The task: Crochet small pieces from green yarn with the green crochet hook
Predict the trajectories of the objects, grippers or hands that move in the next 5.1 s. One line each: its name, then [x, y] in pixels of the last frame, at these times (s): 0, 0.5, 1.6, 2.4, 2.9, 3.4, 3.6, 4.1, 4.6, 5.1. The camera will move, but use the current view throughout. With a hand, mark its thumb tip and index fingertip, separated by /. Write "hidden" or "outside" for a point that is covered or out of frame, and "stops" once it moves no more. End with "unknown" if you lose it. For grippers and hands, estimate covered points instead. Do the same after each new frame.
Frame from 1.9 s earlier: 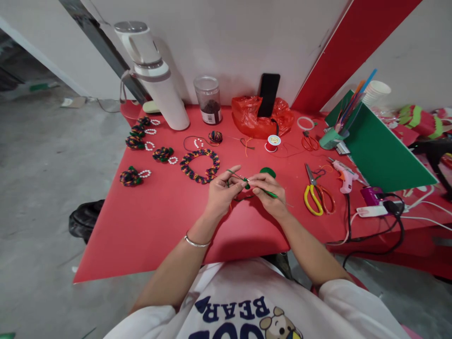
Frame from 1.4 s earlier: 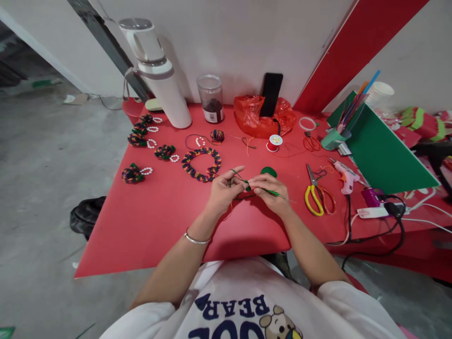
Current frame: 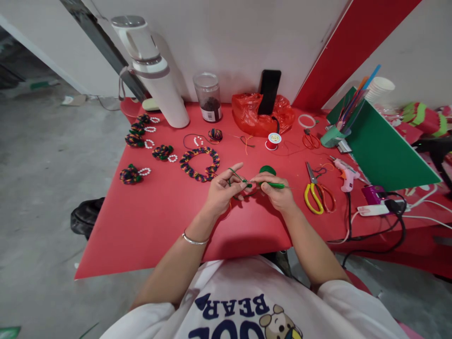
green crochet hook: [274, 186] [274, 184] [276, 186] [274, 195] [271, 196] [272, 194] [270, 194] [272, 194] [272, 194] [259, 198]
small green crochet piece: [249, 186] [246, 185] [239, 197] [248, 189] [249, 189] [247, 187] [247, 183] [246, 181] [246, 182] [243, 186]
left hand: [248, 184]/[243, 164] [245, 182]/[244, 165] [242, 193]/[250, 178] [251, 191]/[249, 174] [253, 192]/[250, 180] [249, 190]/[249, 175] [250, 186]/[249, 173] [248, 183]/[245, 171] stops
right hand: [260, 184]/[253, 181] [261, 184]/[252, 181] [260, 195]/[251, 194] [257, 191]/[252, 185] [257, 190]/[251, 184] [259, 188]/[252, 183] [257, 188]/[250, 184] [258, 187]/[252, 183] [257, 188]/[251, 184] [246, 191]/[242, 183]

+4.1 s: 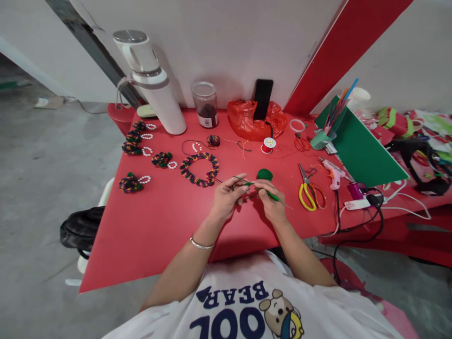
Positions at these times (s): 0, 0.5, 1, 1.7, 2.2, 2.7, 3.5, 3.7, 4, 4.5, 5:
green crochet hook: [272, 196] [272, 196] [260, 200] [273, 187] [276, 185] [276, 184] [273, 184] [273, 190] [269, 197] [269, 188] [271, 177]
small green crochet piece: [248, 185] [248, 186] [245, 189] [248, 195] [250, 195] [251, 194] [249, 189] [249, 187] [249, 186] [248, 186] [248, 192]
left hand: [250, 187]/[246, 175] [249, 187]/[244, 174] [249, 188]/[246, 175] [250, 197]/[251, 187] [249, 196]/[250, 187] [250, 196]/[250, 185] [251, 193]/[249, 182] [251, 192]/[247, 178] [251, 189]/[245, 174] [247, 190]/[246, 177] [249, 195]/[249, 183]
right hand: [259, 190]/[253, 186] [259, 191]/[252, 187] [248, 194]/[245, 187] [263, 189]/[256, 192] [263, 189]/[259, 195] [265, 187]/[260, 193] [266, 182]/[259, 187] [266, 186]/[259, 188] [259, 190]/[253, 189] [262, 184]/[253, 185] [266, 178]/[260, 185]

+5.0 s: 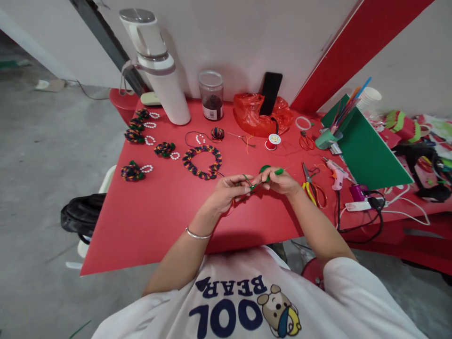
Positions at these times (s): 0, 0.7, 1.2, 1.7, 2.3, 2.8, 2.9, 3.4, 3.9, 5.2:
green crochet hook: [276, 173] [273, 184] [271, 199] [277, 197] [274, 191] [278, 195] [277, 197] [277, 197] [273, 200] [263, 202]
left hand: [253, 190]/[253, 178] [250, 184]/[248, 175] [249, 187]/[250, 178] [250, 191]/[251, 184] [253, 191]/[251, 183] [253, 184]/[250, 172] [252, 181]/[251, 171] [257, 187]/[251, 170] stops
right hand: [271, 174]/[264, 181] [258, 185]/[252, 187] [254, 199]/[250, 190] [260, 199]/[255, 196] [265, 189]/[255, 188] [265, 192]/[257, 188] [263, 193]/[255, 189] [263, 191]/[256, 189] [259, 193]/[253, 187] [252, 193]/[249, 184]

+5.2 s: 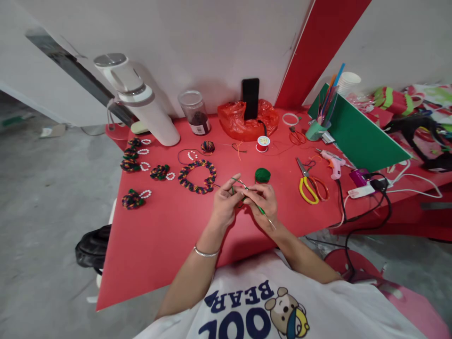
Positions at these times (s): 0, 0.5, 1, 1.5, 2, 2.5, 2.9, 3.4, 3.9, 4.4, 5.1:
green crochet hook: [259, 207] [267, 204] [268, 203] [267, 200] [266, 199] [270, 199] [273, 202] [276, 202] [277, 203] [280, 202] [278, 190]
left hand: [248, 191]/[242, 174] [248, 194]/[246, 177] [249, 194]/[246, 178] [249, 194]/[245, 178] [250, 193]/[245, 178] [250, 197]/[247, 180] [250, 198]/[248, 182] [250, 198]/[248, 182] [250, 200]/[249, 183] [248, 204]/[251, 188] [247, 202]/[249, 186]
right hand: [247, 200]/[241, 191] [252, 202]/[246, 195] [253, 201]/[247, 194] [252, 198]/[248, 191] [251, 197]/[247, 192] [254, 205]/[249, 197] [257, 207]/[251, 199] [259, 207]/[253, 199] [260, 208]/[253, 200] [263, 209]/[256, 205] [261, 191]/[257, 194]

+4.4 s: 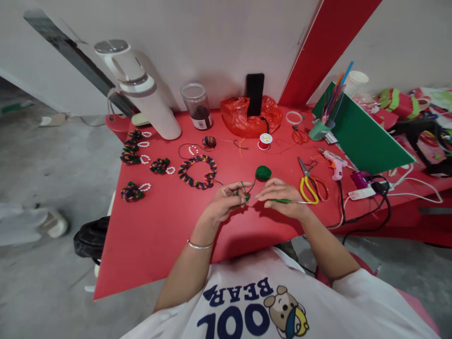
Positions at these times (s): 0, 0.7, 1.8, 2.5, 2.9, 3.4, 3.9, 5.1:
green crochet hook: [280, 201] [279, 188] [274, 197] [270, 201] [266, 202] [276, 184] [275, 183] [261, 203]
left hand: [248, 201]/[252, 186] [247, 200]/[250, 184] [251, 196]/[251, 185] [250, 190]/[244, 175] [252, 192]/[249, 177] [252, 196]/[250, 184] [247, 193]/[247, 183] [246, 189]/[242, 179]
right hand: [263, 207]/[256, 203] [262, 189]/[257, 192] [258, 196]/[251, 194] [254, 194]/[249, 191] [253, 195]/[250, 189] [263, 187]/[257, 191] [261, 188]/[256, 192] [248, 198]/[243, 194]

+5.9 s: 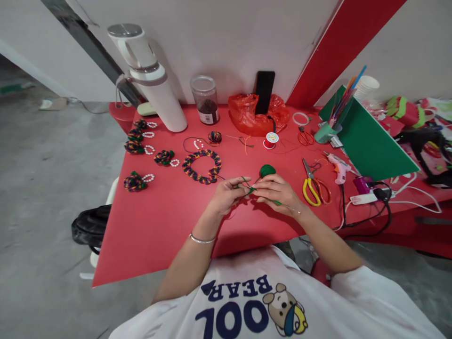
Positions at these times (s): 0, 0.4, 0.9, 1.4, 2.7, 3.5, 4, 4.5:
green crochet hook: [274, 202] [286, 188] [277, 194] [274, 201] [287, 201] [287, 196] [287, 196] [282, 198]
left hand: [251, 190]/[252, 180] [255, 195]/[255, 185] [255, 190]/[254, 181] [257, 189]/[255, 177] [253, 192]/[253, 186] [252, 195]/[253, 189] [252, 195]/[254, 189] [256, 195]/[257, 185]
right hand: [258, 202]/[252, 196] [270, 188]/[265, 193] [262, 194]/[256, 192] [258, 196]/[254, 191] [268, 204]/[260, 197] [271, 199]/[264, 197] [270, 199]/[264, 196] [266, 198]/[259, 197]

